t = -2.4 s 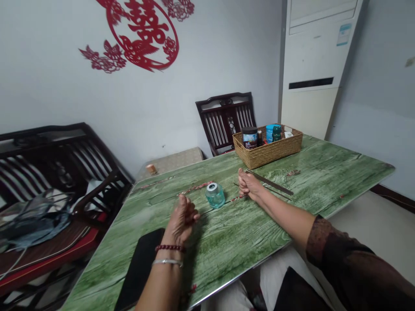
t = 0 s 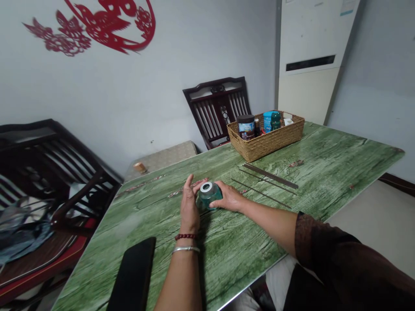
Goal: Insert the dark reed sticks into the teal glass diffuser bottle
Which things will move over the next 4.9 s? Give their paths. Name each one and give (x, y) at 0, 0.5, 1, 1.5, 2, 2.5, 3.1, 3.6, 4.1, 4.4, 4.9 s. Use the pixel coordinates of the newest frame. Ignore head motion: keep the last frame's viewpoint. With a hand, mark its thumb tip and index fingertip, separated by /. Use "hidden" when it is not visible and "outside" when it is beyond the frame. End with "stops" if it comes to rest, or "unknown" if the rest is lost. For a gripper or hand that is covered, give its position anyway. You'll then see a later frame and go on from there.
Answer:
silver and black ring cap: (206, 187) (206, 187) (204, 187) (182, 198) (182, 201) stops
dark reed stick: (260, 193) (260, 193) (260, 193) (260, 193) (260, 193) (258, 190) (230, 150) (202, 167) (184, 178) stops
dark reed stick: (267, 181) (267, 181) (267, 181) (267, 181) (267, 181) (267, 181) (267, 181) (267, 181) (267, 181) (260, 179) (234, 155)
left hand: (188, 187)/(192, 176) (184, 186)/(191, 176) (209, 189)/(196, 177) (192, 195)/(186, 191) (189, 190)/(189, 185) (222, 198)/(210, 180) (228, 199)/(219, 181) (228, 200)/(219, 182) (228, 199)/(219, 182) (225, 198)/(215, 183) (225, 198)/(214, 182)
right hand: (209, 208)/(210, 187) (209, 208)/(209, 187) (210, 208)/(209, 187) (209, 209)/(209, 188) (209, 209)/(209, 186) (254, 192)/(257, 187) (233, 156)/(236, 149) (211, 170)/(213, 165) (259, 175)/(259, 175) (259, 175)/(258, 176) (236, 155)/(237, 152)

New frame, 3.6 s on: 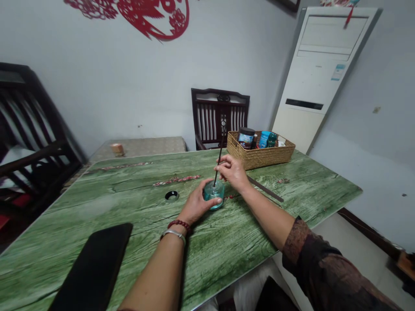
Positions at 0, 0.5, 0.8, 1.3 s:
dark reed stick: (219, 157) (208, 161) stops
dark reed stick: (257, 190) (257, 190) (252, 188) (245, 156)
right hand: (214, 167)/(216, 163) (250, 184)/(249, 185) (250, 184)/(249, 186) (243, 157)/(243, 155)

